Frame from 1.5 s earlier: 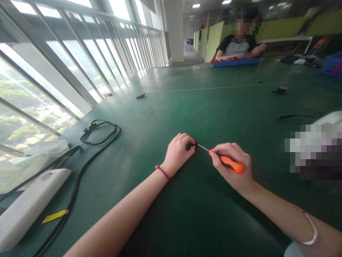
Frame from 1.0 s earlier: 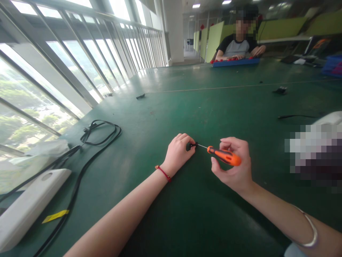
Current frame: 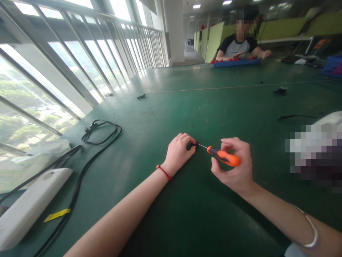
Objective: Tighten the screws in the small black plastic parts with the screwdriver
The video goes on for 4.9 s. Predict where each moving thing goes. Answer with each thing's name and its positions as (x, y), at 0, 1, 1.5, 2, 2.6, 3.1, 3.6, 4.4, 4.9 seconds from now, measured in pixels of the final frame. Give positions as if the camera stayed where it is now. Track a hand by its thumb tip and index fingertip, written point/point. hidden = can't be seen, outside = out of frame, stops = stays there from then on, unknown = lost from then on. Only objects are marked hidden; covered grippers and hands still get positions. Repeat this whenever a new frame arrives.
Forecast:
orange and black screwdriver: (222, 155) (215, 145) outside outside (222, 142) (216, 141) stops
small black plastic part: (192, 145) (193, 143) (194, 145) (194, 144) (191, 141) (127, 138) (115, 146) stops
left hand: (193, 146)/(194, 146) (194, 144)/(194, 144) (193, 146)/(194, 146) (193, 146)/(195, 146) (193, 143)/(194, 143) (130, 142)/(127, 139) (116, 148)/(113, 147) stops
right hand: (213, 158)/(218, 145) (210, 147)/(208, 142) outside outside (218, 143)/(212, 139) (214, 146)/(210, 138) stops

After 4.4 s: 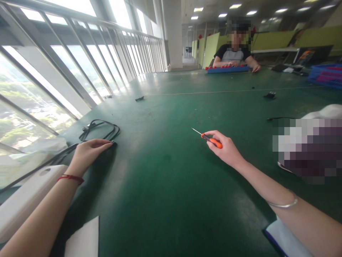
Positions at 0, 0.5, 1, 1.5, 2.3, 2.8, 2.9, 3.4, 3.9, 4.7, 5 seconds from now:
orange and black screwdriver: (211, 140) (211, 140) (210, 140) (213, 138) (221, 131) (209, 119) (209, 120) (207, 122) stops
small black plastic part: (112, 143) (112, 143) (112, 145) (113, 145) (171, 146) (189, 145) stops
left hand: (114, 145)/(109, 145) (114, 145)/(110, 145) (109, 144)/(107, 145) (112, 145)/(109, 148) (173, 147)/(173, 147) (189, 148)/(191, 141) (190, 146)/(191, 142) (189, 145)/(191, 145) (189, 146)/(191, 146) stops
right hand: (208, 143)/(204, 137) (208, 143)/(204, 137) (208, 143)/(204, 137) (211, 141)/(208, 137) (221, 123)/(221, 128) (206, 108)/(210, 117) (205, 110)/(209, 119) (204, 113)/(208, 121) (206, 112)/(210, 120) (205, 113)/(209, 120) (202, 115)/(207, 122)

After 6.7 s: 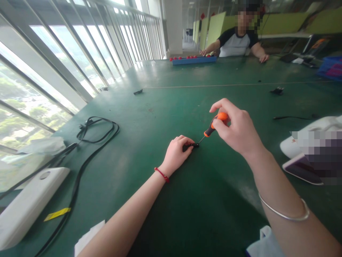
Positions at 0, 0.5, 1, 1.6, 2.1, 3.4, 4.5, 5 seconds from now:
right hand: (213, 119)/(210, 117) (211, 117)/(210, 122) (212, 121)/(211, 116) (213, 119)/(213, 121) (210, 119)/(213, 125) (208, 119)/(213, 126) (211, 121)/(211, 117) (211, 120)/(212, 123)

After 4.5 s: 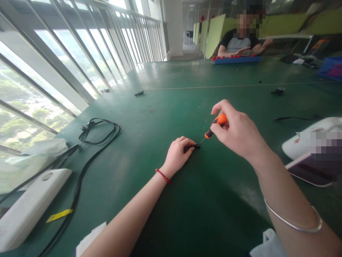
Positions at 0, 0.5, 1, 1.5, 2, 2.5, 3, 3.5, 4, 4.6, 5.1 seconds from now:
orange and black screwdriver: (213, 128) (214, 130) (214, 130) (212, 129) (225, 151) (231, 169) (230, 164) (229, 164) (229, 166) (230, 161) (228, 157)
right hand: (212, 122)/(212, 118) (212, 121)/(214, 124) (210, 121)/(214, 126) (207, 126)/(211, 122) (218, 143)/(222, 149) (224, 166)/(225, 168) (224, 166)/(232, 156) (222, 164)/(226, 158) (221, 163)/(223, 159) (223, 159)/(223, 159) (221, 156)/(222, 155)

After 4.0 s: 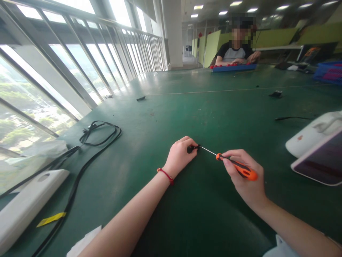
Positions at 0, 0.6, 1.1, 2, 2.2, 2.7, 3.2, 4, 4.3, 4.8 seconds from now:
orange and black screwdriver: (231, 163) (232, 158) (230, 155) (218, 154) (215, 154) (215, 155) (220, 152) stops
small black plastic part: (194, 148) (192, 144) (193, 143) (194, 142) (194, 142) (194, 142) (192, 144) (116, 148) stops
small black plastic part: hidden hidden hidden (196, 154) (202, 156) (203, 158) hidden hidden hidden hidden
left hand: (195, 149)/(197, 150) (193, 147)/(196, 146) (194, 145)/(195, 144) (195, 157)/(196, 157) (200, 159)/(201, 158) (202, 161)/(204, 160) (193, 147)/(195, 147) (117, 150)/(115, 150) (112, 148)/(109, 149) (114, 149)/(111, 150)
right hand: (222, 161)/(224, 156) (225, 157)/(225, 157) (222, 153)/(223, 153) (210, 160)/(207, 153) (208, 161)/(206, 155) (208, 161)/(206, 159) (213, 156)/(211, 153) stops

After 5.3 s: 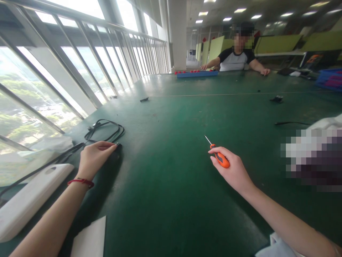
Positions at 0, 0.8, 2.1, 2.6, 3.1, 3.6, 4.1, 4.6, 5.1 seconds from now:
orange and black screwdriver: (218, 153) (223, 154) (224, 161) (225, 161) (224, 161) (224, 161) (225, 161) (224, 158) (225, 162)
small black plastic part: (118, 146) (156, 140) (189, 145) stops
left hand: (118, 147)/(114, 147) (159, 143)/(157, 142) (190, 147)/(193, 147) stops
right hand: (211, 158)/(209, 156) (215, 155)/(218, 151) (217, 160)/(218, 160) (220, 159)/(220, 160) (220, 159)/(218, 160) (218, 158)/(220, 155) (219, 159)/(225, 149) (218, 160)/(223, 151) (216, 161)/(219, 155)

